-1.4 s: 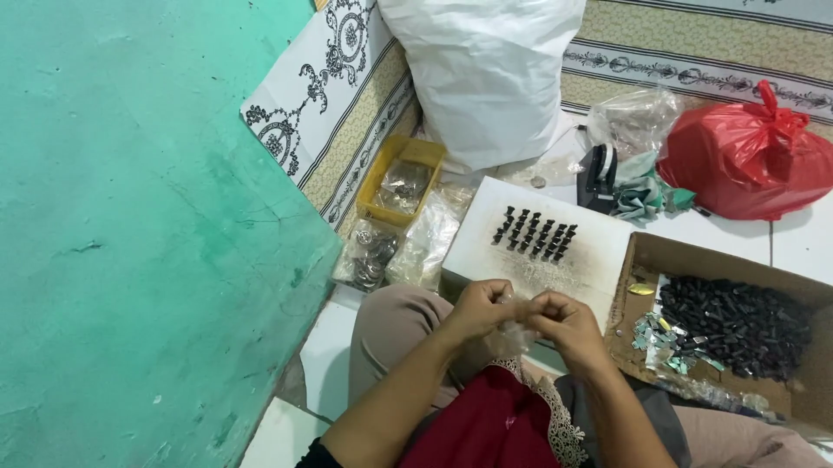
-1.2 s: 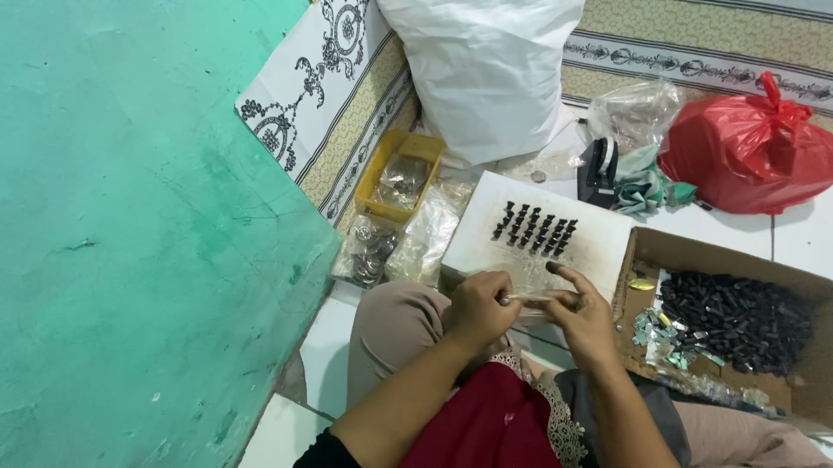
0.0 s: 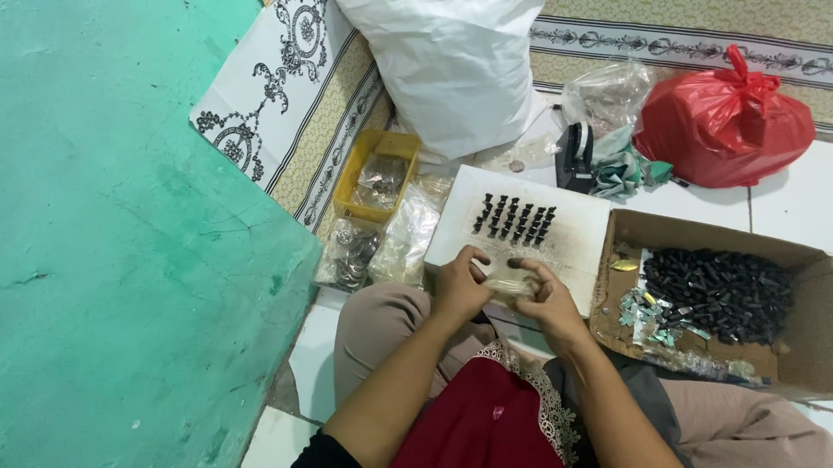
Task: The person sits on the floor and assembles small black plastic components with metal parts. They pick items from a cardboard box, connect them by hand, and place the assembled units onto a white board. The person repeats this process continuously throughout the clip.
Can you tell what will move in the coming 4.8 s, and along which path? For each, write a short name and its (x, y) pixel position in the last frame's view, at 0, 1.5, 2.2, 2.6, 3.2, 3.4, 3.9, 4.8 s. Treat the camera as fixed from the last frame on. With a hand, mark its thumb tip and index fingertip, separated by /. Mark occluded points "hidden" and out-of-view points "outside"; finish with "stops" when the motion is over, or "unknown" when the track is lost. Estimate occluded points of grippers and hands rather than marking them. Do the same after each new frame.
small clear plastic bag: (509, 282) (509, 258) (502, 256) (492, 256) (481, 256) (467, 241) (476, 233) (478, 240)
bunch of small black plastic pieces: (514, 220) (513, 219) (508, 222) (504, 227) (496, 216) (494, 212) (485, 228) (480, 222)
left hand: (487, 293)/(484, 268) (483, 256)/(486, 254) (490, 261)/(486, 254) (485, 256)/(485, 242) (472, 253)/(477, 238) (457, 237)/(457, 226) (465, 233)/(468, 216) (472, 236)/(470, 214)
right hand: (500, 306)/(506, 259) (528, 250)/(541, 209) (550, 235)/(552, 221) (494, 252)/(491, 231) (505, 227)/(498, 215) (477, 217)/(480, 192) (487, 225)/(484, 220) (490, 228)/(474, 211)

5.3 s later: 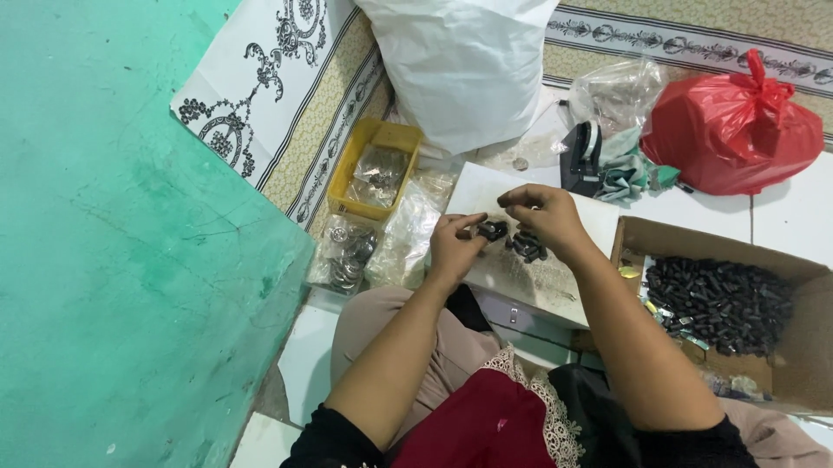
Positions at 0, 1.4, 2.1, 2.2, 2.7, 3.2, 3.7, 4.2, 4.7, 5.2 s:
bunch of small black plastic pieces: (523, 243) (526, 241) (529, 243) (534, 236) (507, 227) (531, 256) (529, 256) (518, 242) (518, 249) (540, 236)
left hand: (486, 241)/(484, 217) (488, 242)/(490, 222) (491, 241)/(493, 217) (495, 239)/(493, 215) (496, 241)/(489, 214) (491, 241)/(491, 214) (491, 241)/(489, 214) (486, 237)/(486, 212) (496, 233)/(490, 202) (503, 240)/(497, 209)
right hand: (508, 212)/(501, 197) (527, 251)/(519, 229) (529, 241)/(522, 221) (533, 233)/(530, 212) (505, 229)/(492, 217) (525, 213)/(517, 197) (535, 268)/(530, 253) (520, 248)/(512, 232) (516, 259)/(510, 240) (529, 250)/(527, 233)

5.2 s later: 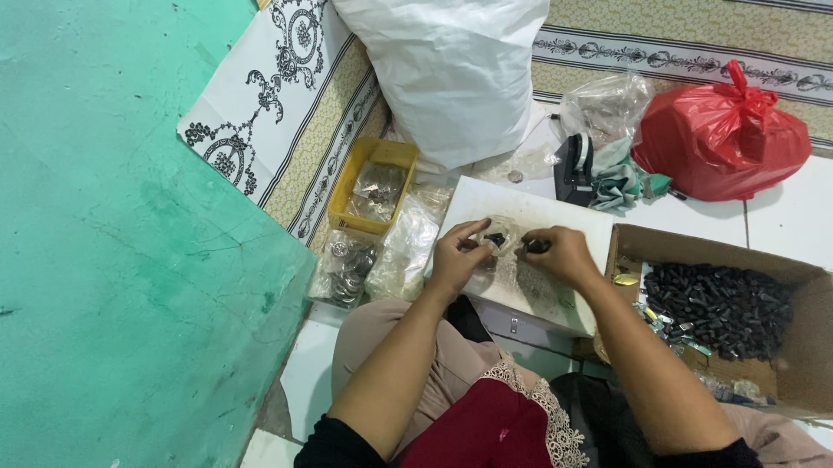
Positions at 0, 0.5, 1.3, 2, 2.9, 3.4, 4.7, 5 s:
small clear plastic bag: (496, 244) (486, 243) (504, 245) (536, 247) (554, 249) (529, 256) (530, 259) (529, 266)
bunch of small black plastic pieces: (535, 246) (500, 226) (500, 242) (523, 262) (550, 275) (526, 280) (531, 272) (531, 279)
left hand: (497, 250)/(490, 219) (487, 240)/(486, 217) (494, 236)/(488, 227) (518, 202)/(529, 195) (553, 254)/(549, 254) (533, 247)/(525, 238) (522, 228)/(516, 215) (518, 231)/(509, 212)
right hand: (524, 260)/(522, 243) (500, 239)/(488, 219) (523, 235)/(522, 212) (580, 224)/(567, 223) (589, 221)/(596, 175) (547, 230)/(547, 224) (540, 220)/(553, 206) (546, 227)/(553, 208)

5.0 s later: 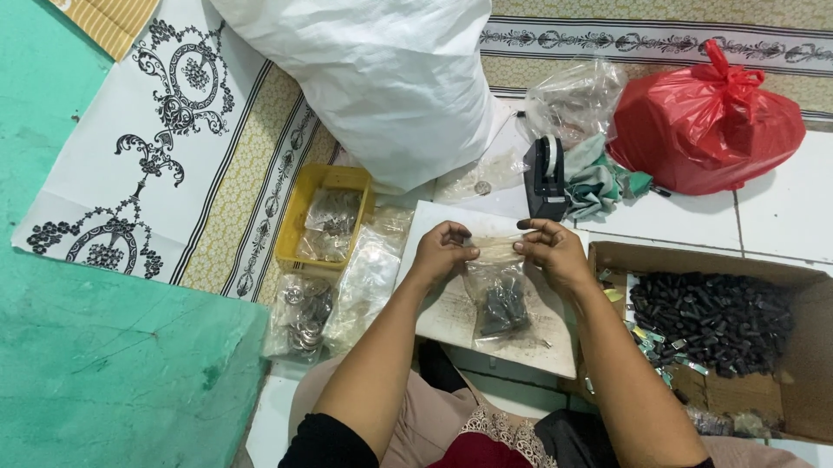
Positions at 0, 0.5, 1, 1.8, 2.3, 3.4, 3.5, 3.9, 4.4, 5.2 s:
small clear plastic bag: (500, 292) (502, 298) (500, 316) (499, 314) (499, 317) (500, 314) (500, 313) (504, 307) stops
strip of clear tape: hidden hidden hidden hidden hidden (574, 204) (588, 189) (510, 260) (505, 277) hidden
left hand: (483, 256)/(472, 234) (480, 269)/(489, 252) (491, 280)/(491, 274) (481, 296)/(488, 279) (478, 297)/(486, 280) (482, 291)/(489, 279) (489, 284)/(487, 275) (489, 296)/(492, 274) (489, 295)/(493, 271) (485, 282)/(491, 266)
right hand: (514, 247)/(521, 223) (526, 272)/(517, 253) (500, 319)/(502, 280) (553, 189)/(566, 171) (551, 189)/(573, 176) (568, 215)/(585, 196) (582, 202)/(601, 184) (508, 263)/(518, 227) (504, 291)/(511, 257) (509, 273)/(528, 243)

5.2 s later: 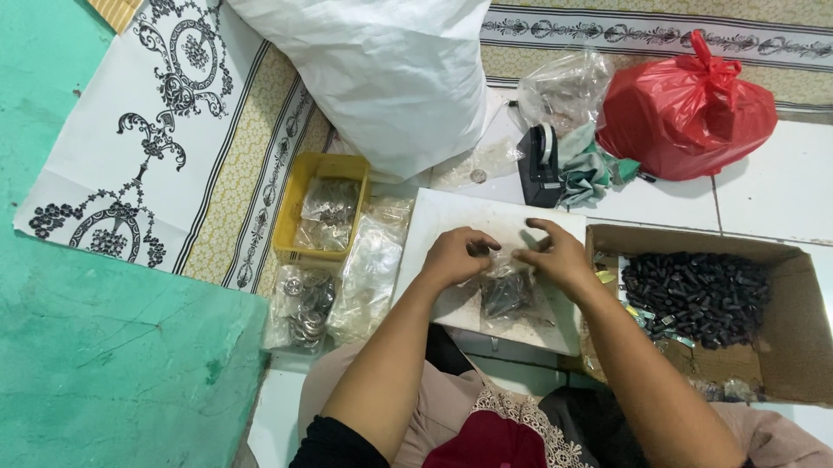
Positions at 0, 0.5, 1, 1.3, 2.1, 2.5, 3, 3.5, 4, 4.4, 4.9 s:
small clear plastic bag: (508, 289) (514, 280) (505, 271) (499, 251) (327, 210) (316, 222) stops
bunch of small black plastic pieces: (506, 294) (517, 285) (505, 274) (501, 255) (328, 212) (324, 220) (320, 229) stops
small black plastic component: hidden hidden hidden hidden hidden hidden hidden hidden (703, 306) (717, 289) (675, 289)
left hand: (491, 264)/(496, 249) (501, 282)/(497, 262) (491, 264)/(457, 265) (476, 237)/(470, 237) (287, 215)/(242, 236) (363, 199)/(328, 187) (528, 287)/(538, 271) (684, 327)/(689, 318) (698, 314)/(704, 299) (719, 290)/(705, 283) (676, 291)/(677, 284)
right hand: (514, 255)/(531, 226) (505, 306)/(518, 275) (515, 267)/(544, 241) (497, 256)/(509, 242) (321, 213)/(350, 190) (412, 234)/(416, 213) (650, 310)/(642, 290) (713, 313)/(713, 303) (716, 314)/(712, 303) (730, 287)/(726, 286) (709, 283)/(710, 282)

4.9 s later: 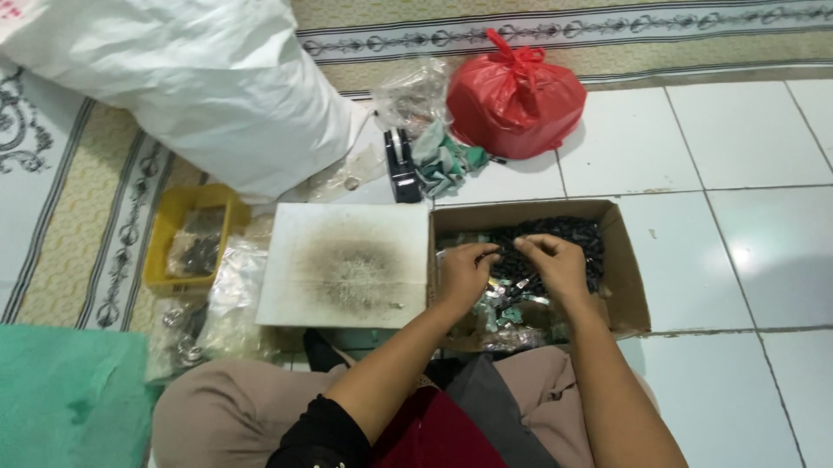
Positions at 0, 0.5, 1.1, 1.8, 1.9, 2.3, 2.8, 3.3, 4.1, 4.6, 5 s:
small black plastic component: (496, 251) (418, 270) (335, 269) (268, 246) (270, 244) (281, 246) (289, 259) (302, 273) (293, 274) stops
left hand: (496, 253)/(498, 246) (410, 273)/(413, 268) (334, 278)/(334, 266) (271, 251)/(268, 242) (272, 251)/(267, 242) (283, 254)/(279, 244) (274, 262)/(278, 248) (274, 261)/(271, 246) (472, 273)/(476, 263) (512, 262)/(509, 251) (506, 258)/(505, 249)
right hand: (514, 240)/(520, 239) (430, 260)/(433, 260) (335, 264)/(332, 259) (263, 243)/(261, 238) (264, 245)/(265, 234) (279, 244)/(281, 238) (288, 262)/(287, 253) (293, 281)/(295, 268) (550, 254)/(550, 243) (525, 257)/(520, 247) (522, 244)/(524, 239)

